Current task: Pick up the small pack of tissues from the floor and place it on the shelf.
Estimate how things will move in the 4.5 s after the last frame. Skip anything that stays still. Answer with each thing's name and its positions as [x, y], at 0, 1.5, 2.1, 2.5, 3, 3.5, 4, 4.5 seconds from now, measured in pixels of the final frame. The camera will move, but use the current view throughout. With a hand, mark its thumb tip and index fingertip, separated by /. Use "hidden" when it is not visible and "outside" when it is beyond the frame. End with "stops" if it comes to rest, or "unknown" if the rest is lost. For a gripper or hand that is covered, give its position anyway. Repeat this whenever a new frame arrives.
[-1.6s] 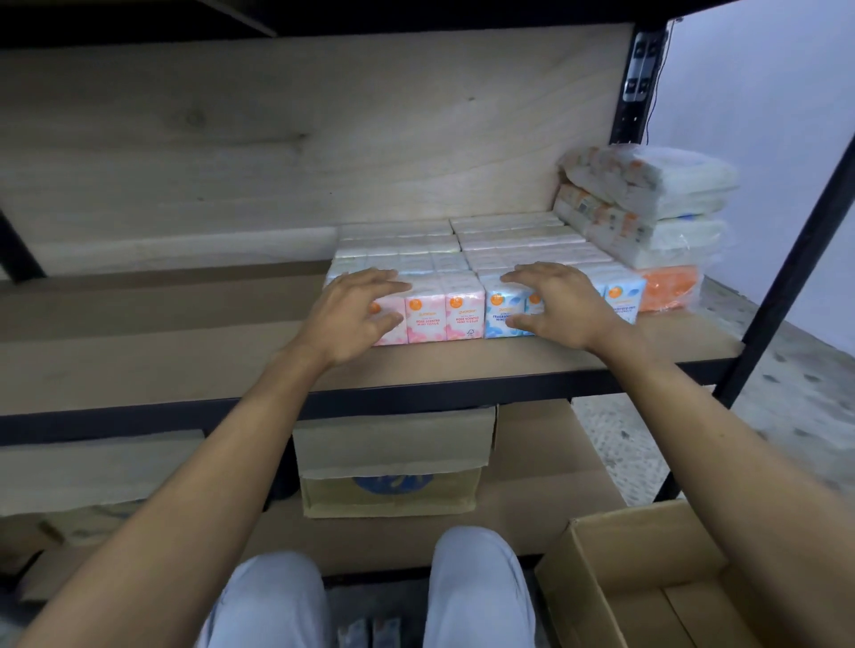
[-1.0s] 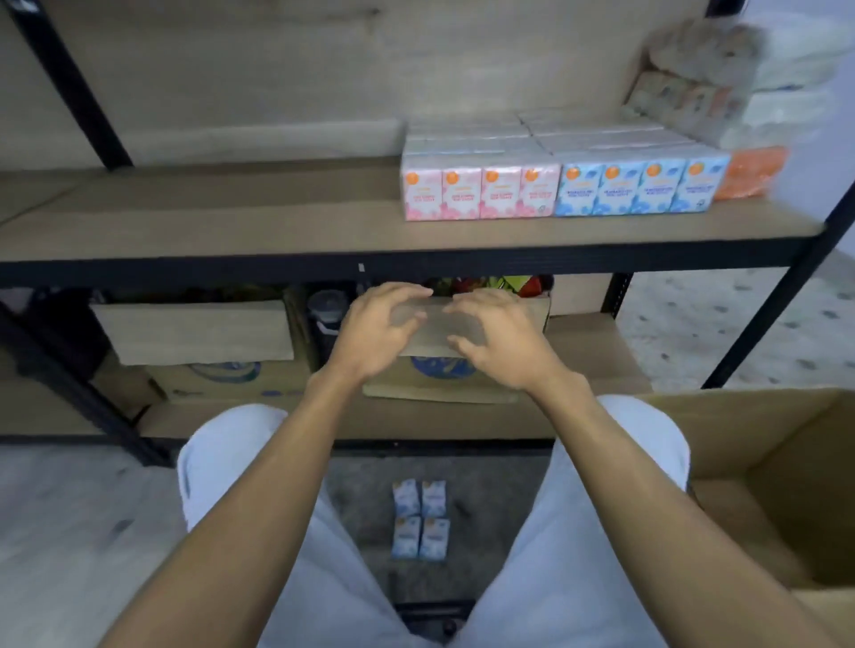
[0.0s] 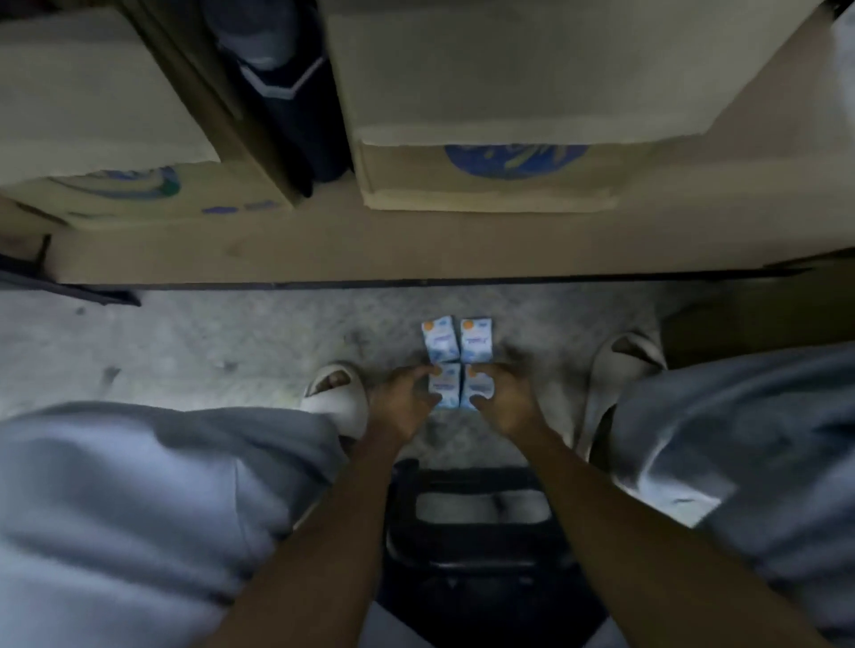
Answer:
small blue tissue pack: [445, 385] [448, 376] [408, 269] outside hidden hidden hidden outside
small blue tissue pack: [478, 385] [483, 376] [483, 266] outside hidden hidden outside outside
left hand: [443, 396]/[437, 373] [453, 399]/[450, 374] [431, 315]/[417, 256] [241, 96]/outside unknown
right hand: [472, 399]/[477, 371] [476, 402]/[483, 376] [462, 320]/[479, 252] [341, 100]/outside unknown

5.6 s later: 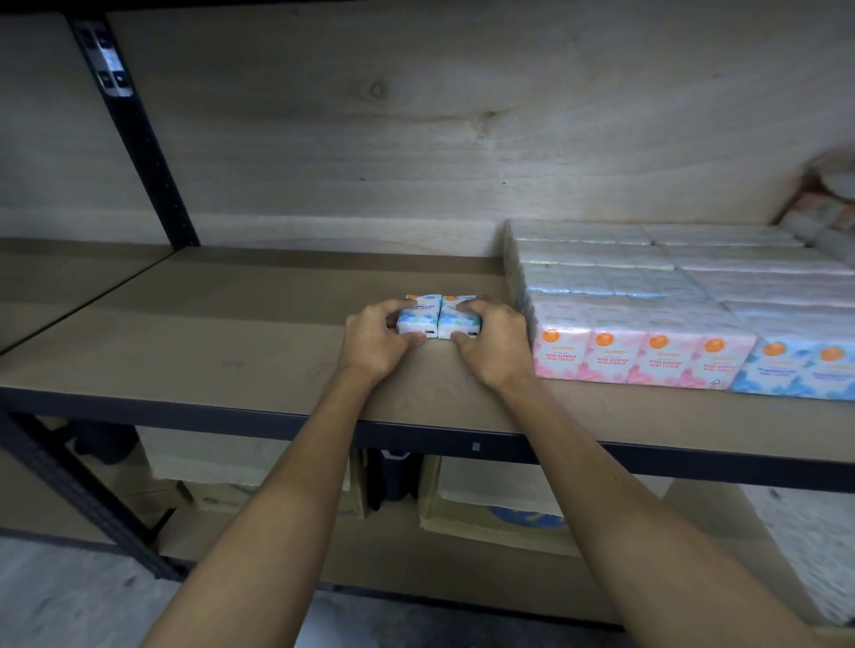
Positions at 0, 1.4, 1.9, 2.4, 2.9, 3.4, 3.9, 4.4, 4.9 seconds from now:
small blue tissue pack: outside outside outside outside outside outside outside [455, 624] [419, 536]
small blue tissue pack: outside outside outside outside outside outside outside [503, 636] [480, 576]
left hand: [427, 338]/[416, 305] outside/[464, 611] outside outside outside outside outside outside/[462, 631] [435, 609]/[421, 569]
right hand: [458, 334]/[461, 305] outside/[506, 611] outside outside outside outside outside outside/[498, 639] [473, 615]/[477, 567]

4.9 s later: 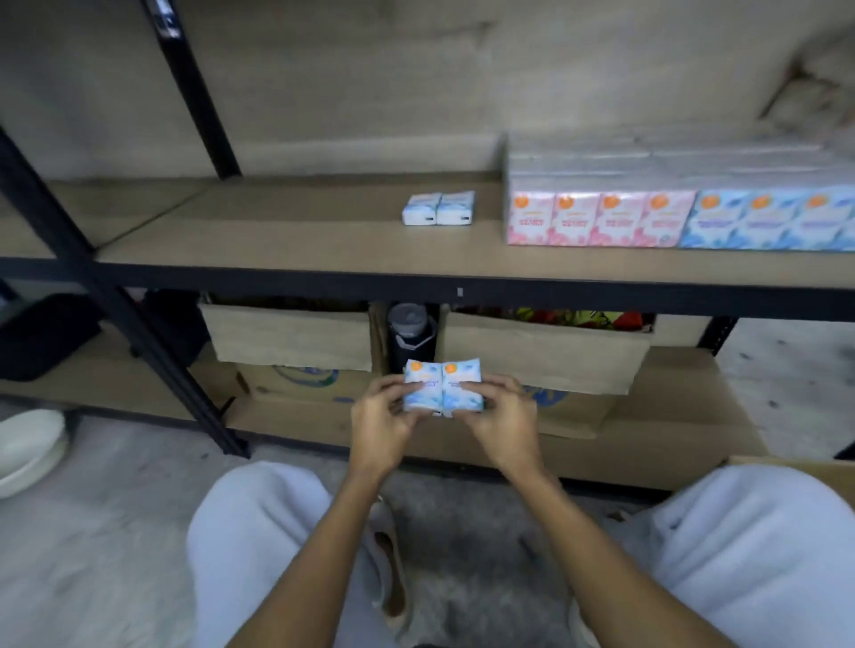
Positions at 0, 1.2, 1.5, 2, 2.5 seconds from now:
small blue tissue pack: [423, 386] [407, 224] [409, 218] stops
small blue tissue pack: [462, 385] [445, 222] [446, 216] stops
left hand: [429, 412]/[419, 386] [415, 244]/[406, 228] [417, 240]/[408, 225] stops
right hand: [458, 416]/[463, 387] [444, 245]/[455, 224] [445, 240]/[457, 220] stops

